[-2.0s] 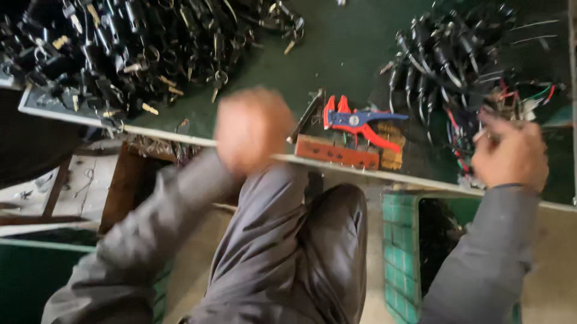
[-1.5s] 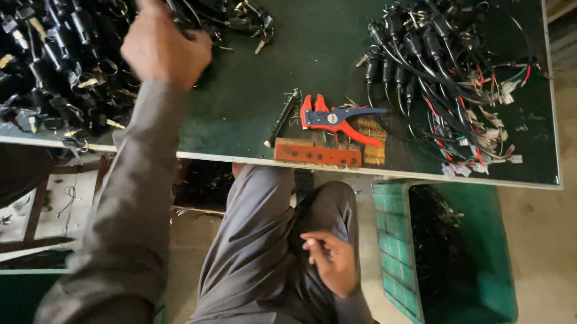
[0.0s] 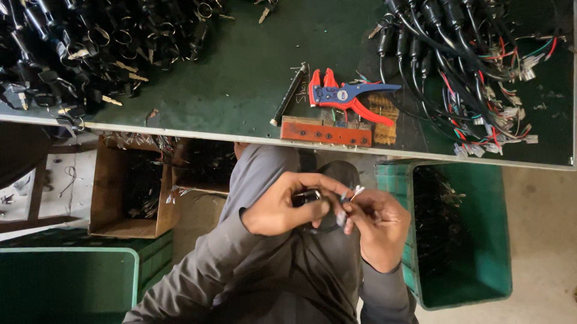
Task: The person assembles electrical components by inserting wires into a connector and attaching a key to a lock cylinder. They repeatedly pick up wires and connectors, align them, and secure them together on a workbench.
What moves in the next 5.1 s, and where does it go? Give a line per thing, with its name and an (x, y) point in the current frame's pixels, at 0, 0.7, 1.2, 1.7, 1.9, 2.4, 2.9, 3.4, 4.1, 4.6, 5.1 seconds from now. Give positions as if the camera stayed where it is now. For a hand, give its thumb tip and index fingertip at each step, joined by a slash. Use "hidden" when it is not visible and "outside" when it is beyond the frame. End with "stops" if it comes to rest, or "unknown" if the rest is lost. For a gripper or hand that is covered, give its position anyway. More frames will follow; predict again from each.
black ignition lock with wire lead: (314, 203) (312, 194) (311, 190) (309, 181) (308, 180) (312, 178) (315, 181) stops
left hand: (329, 210)/(347, 195) (333, 190)/(331, 184) (327, 178)/(330, 176) (320, 161)/(318, 159) (319, 159)/(319, 162) (322, 155)/(321, 159) (327, 158)/(328, 168) stops
right hand: (349, 205)/(354, 198) (340, 203)/(344, 194) (331, 184)/(328, 181) (336, 162)/(342, 162) (332, 162)/(339, 162) (344, 156)/(353, 153) (347, 162)/(351, 163) (344, 160)/(347, 158) (353, 155)/(346, 162) (344, 159)/(343, 162) (339, 160)/(332, 164)

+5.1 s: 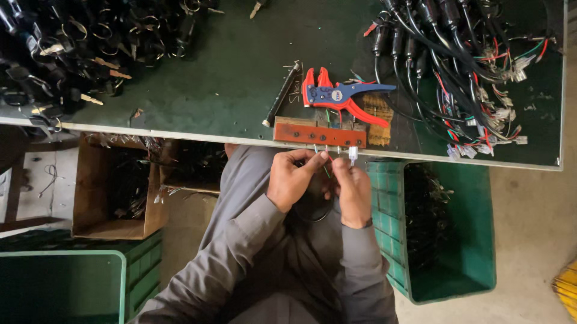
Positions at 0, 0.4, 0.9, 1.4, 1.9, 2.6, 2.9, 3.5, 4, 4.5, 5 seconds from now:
black ignition lock with wire lead: (314, 182) (317, 189) (321, 223) (319, 221) (319, 198) (328, 210) (344, 190) hidden hidden hidden hidden
black ignition lock with wire lead: hidden hidden hidden hidden hidden hidden hidden (166, 25) (291, 169) (283, 204) (307, 198)
black-headed keys on ring: hidden hidden (357, 232) (338, 228) (376, 207) (360, 219) (321, 181) hidden hidden hidden hidden
black-headed keys on ring: hidden hidden hidden hidden hidden hidden hidden hidden hidden (276, 199) (301, 190)
left hand: (323, 155)/(325, 168) (323, 201)/(323, 170) (324, 238)/(333, 215) (313, 238)/(316, 224) (324, 213)/(339, 191) (334, 233)/(347, 206) (326, 221)/(323, 183) (204, 38)/(183, 18) (274, 177)/(282, 163) (292, 216)/(297, 189) (330, 193)/(327, 187)
right hand: (335, 161)/(328, 164) (326, 158)/(322, 161) (351, 199)/(339, 200) (335, 240)/(340, 230) (376, 211)/(383, 201) (373, 209)/(356, 215) (347, 249)/(342, 241) (384, 165)/(377, 173) (357, 205)/(347, 192) (364, 204)/(348, 202) (353, 208)/(344, 199)

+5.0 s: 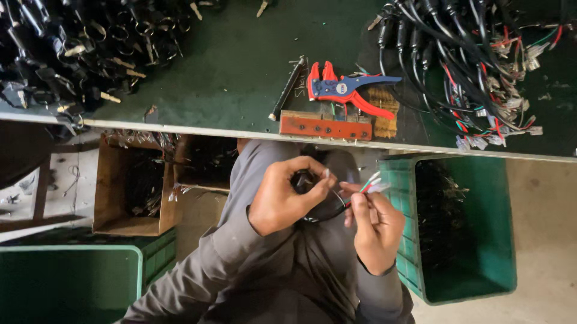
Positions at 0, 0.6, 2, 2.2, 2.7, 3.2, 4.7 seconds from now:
black ignition lock with wire lead: (308, 189) (318, 192) (309, 179) (305, 172) (303, 171) (313, 174) (313, 175)
black-headed keys on ring: (302, 180) (314, 183) hidden hidden hidden hidden hidden
left hand: (330, 182)/(327, 178) (339, 192)/(344, 180) (323, 164)/(324, 164) (317, 153)/(317, 154) (316, 150)/(317, 156) (326, 153)/(329, 166) (324, 150)/(325, 160)
right hand: (354, 198)/(345, 190) (352, 207)/(351, 197) (328, 166)/(325, 168) (329, 155)/(334, 160) (327, 150)/(332, 155) (348, 146)/(353, 143) (343, 155)/(347, 152)

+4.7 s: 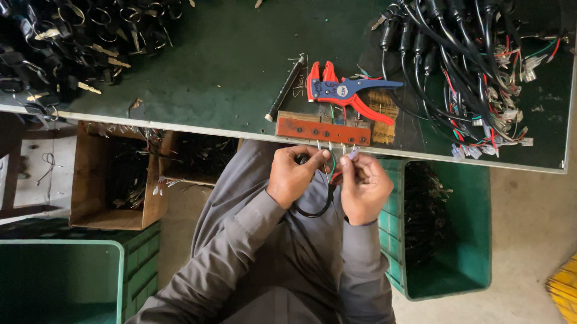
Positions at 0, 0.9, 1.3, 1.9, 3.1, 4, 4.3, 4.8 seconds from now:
black ignition lock with wire lead: (312, 178) (313, 178) (315, 178) (314, 177) (313, 176) (313, 206) (316, 224) (322, 223)
black-headed keys on ring: hidden hidden hidden hidden hidden (345, 230) (348, 242) (348, 227)
left hand: (326, 153)/(326, 164) (329, 155)/(327, 163) (329, 154)/(327, 162) (328, 151)/(325, 164) (326, 149)/(325, 158) (333, 251)/(344, 218) (333, 261)/(347, 233) (326, 245)/(327, 223)
right hand: (344, 159)/(349, 156) (344, 160)/(347, 157) (345, 157)/(348, 153) (351, 155)/(349, 164) (334, 151)/(326, 153) (329, 151)/(319, 154) (327, 151)/(323, 150) (348, 233)/(347, 227)

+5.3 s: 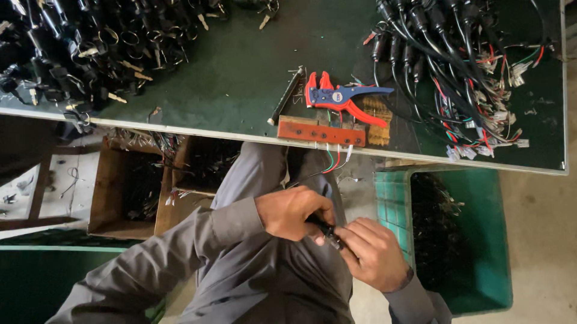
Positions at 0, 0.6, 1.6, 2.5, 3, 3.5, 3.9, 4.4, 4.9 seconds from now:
black ignition lock with wire lead: (314, 216) (309, 204) (318, 207) (333, 218) hidden hidden hidden hidden hidden
black ignition lock with wire lead: hidden hidden hidden hidden hidden (245, 11) (261, 126) (306, 240) (294, 189)
black-headed keys on ring: (336, 240) (441, 228) (361, 223) (359, 230) hidden hidden hidden hidden hidden
left hand: (323, 244)/(329, 225) (325, 224)/(333, 206) (325, 224)/(341, 205) (337, 241)/(349, 214) (324, 164)/(326, 148) (249, 24)/(254, 7) (296, 128)/(294, 107) (285, 247)/(299, 228) (300, 194)/(304, 165)
right hand: (342, 245)/(340, 230) (430, 220)/(420, 224) (349, 228)/(365, 223) (381, 206)/(373, 199) (456, 128)/(449, 129) (339, 191)/(332, 191) (339, 206)/(335, 192) (413, 197)/(382, 191) (343, 199)/(327, 195)

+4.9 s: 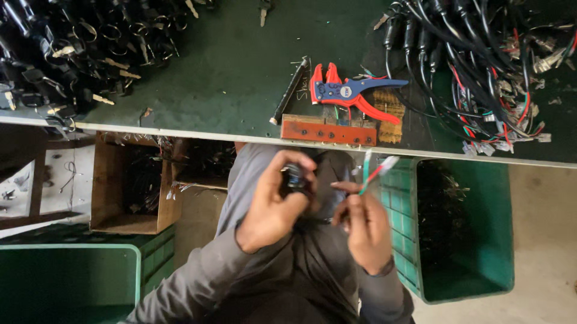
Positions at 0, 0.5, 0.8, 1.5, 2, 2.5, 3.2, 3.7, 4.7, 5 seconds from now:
black ignition lock with wire lead: (302, 187) (308, 189) (306, 192) (314, 188) (312, 180) (312, 175) (320, 181) stops
left hand: (308, 195)/(312, 162) (332, 186)/(331, 179) (331, 194)/(332, 185) (332, 183)/(334, 179) (323, 158)/(325, 158) (322, 150)/(324, 154) (333, 159)/(333, 170) (332, 158)/(333, 167) (328, 149)/(330, 160) (328, 151)/(327, 158)
right hand: (355, 197)/(337, 190) (347, 200)/(342, 194) (336, 205)/(334, 199) (339, 184)/(338, 183) (335, 160)/(338, 160) (348, 160)/(351, 154) (349, 159)/(353, 160) (354, 157)/(351, 167) (351, 170)/(338, 170) (338, 164)/(332, 163)

